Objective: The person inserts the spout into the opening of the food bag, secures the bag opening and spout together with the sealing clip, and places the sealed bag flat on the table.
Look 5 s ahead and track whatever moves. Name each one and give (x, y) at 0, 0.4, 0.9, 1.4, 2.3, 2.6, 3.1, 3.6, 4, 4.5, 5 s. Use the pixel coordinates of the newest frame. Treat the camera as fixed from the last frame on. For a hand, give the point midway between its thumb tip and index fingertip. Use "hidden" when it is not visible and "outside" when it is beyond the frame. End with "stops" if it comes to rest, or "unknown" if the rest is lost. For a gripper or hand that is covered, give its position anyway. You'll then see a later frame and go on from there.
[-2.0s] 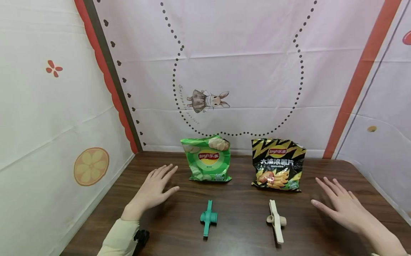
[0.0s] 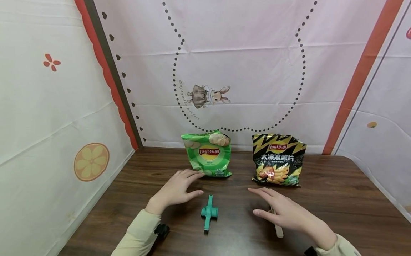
teal hinged sealing clip: (209, 213) (209, 213) (209, 213) (209, 213) (209, 212) (210, 212) (209, 212) (210, 211) (211, 208) (213, 202) (215, 196)
teal capped spout: (214, 213) (214, 213) (214, 213) (214, 213) (213, 211) (214, 211) (214, 211) (214, 209) (215, 205) (216, 197) (218, 191)
left hand: (201, 184) (203, 185) (206, 188) (208, 190) (208, 192) (207, 191) (207, 191) (206, 191) (204, 189) stops
right hand: (248, 200) (236, 202) (226, 202) (217, 203) (210, 213) (212, 214) (212, 214) (211, 211) (211, 206) (213, 198) (214, 190)

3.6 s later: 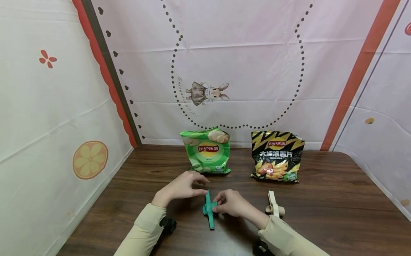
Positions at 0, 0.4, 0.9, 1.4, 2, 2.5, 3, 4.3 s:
teal hinged sealing clip: (209, 208) (211, 205) (213, 199) (214, 193) (214, 190) (213, 189) (209, 184) (208, 181)
teal capped spout: (214, 206) (215, 202) (215, 194) (218, 188) (219, 185) (219, 184) (215, 180) (214, 176)
left hand: (206, 188) (204, 186) (202, 185) (202, 185) (203, 186) (201, 187) (196, 182) (194, 177)
right hand: (210, 208) (211, 203) (213, 195) (214, 188) (215, 184) (214, 184) (214, 180) (210, 177)

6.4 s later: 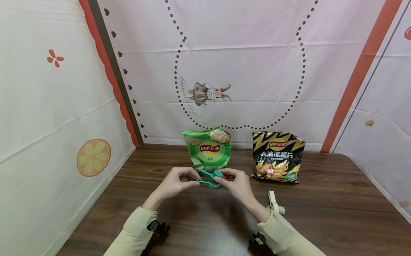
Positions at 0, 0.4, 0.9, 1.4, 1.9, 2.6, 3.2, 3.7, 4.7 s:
teal hinged sealing clip: (211, 181) (211, 182) (213, 184) (212, 186) (210, 190) (208, 195) (206, 202) (206, 206) (206, 209)
teal capped spout: (218, 174) (216, 177) (219, 175) (217, 177) (216, 181) (214, 183) (215, 182) (217, 181) (218, 179)
left hand: (197, 183) (195, 183) (197, 190) (195, 179) (198, 178) (196, 183) (196, 186) (195, 191) (193, 197)
right hand: (214, 175) (212, 178) (215, 176) (214, 179) (212, 182) (210, 183) (214, 180) (216, 179) (217, 178)

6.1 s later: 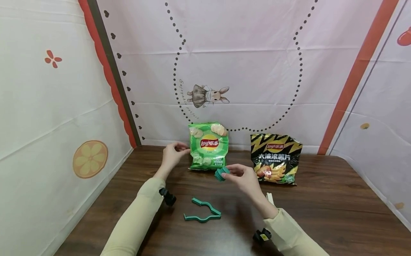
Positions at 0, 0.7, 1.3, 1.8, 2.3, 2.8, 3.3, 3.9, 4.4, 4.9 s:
green Lay's chip bag: (209, 147) (209, 147) (208, 149) (208, 152) (208, 155) (207, 157) (206, 160) stops
teal capped spout: (222, 174) (223, 171) (225, 168) (229, 162) (233, 154) (236, 145) (233, 140) (228, 140) (226, 140) (223, 141)
left hand: (185, 149) (189, 137) (189, 141) (189, 142) (187, 144) (187, 147) (185, 148) stops
right hand: (221, 172) (223, 169) (226, 165) (230, 160) (235, 152) (238, 143) (234, 137) (227, 137) (225, 137) (222, 138)

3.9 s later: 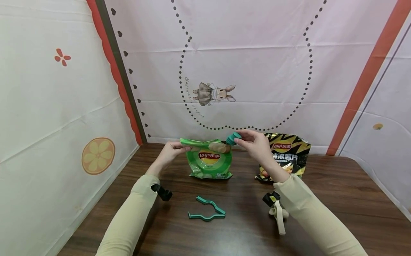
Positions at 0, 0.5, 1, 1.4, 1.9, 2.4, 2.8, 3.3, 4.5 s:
left hand: (189, 148) (188, 147) (188, 147) (188, 147) (188, 147) (188, 145) (195, 142) (210, 144) (215, 146)
right hand: (233, 136) (230, 136) (227, 138) stops

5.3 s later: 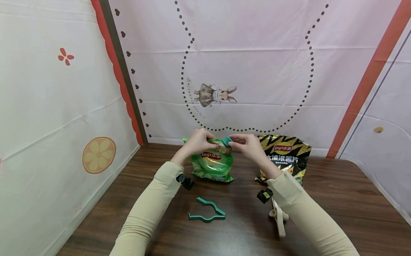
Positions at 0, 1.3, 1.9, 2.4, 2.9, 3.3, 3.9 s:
right hand: (226, 140) (230, 150) (220, 182) (209, 208) (210, 217) stops

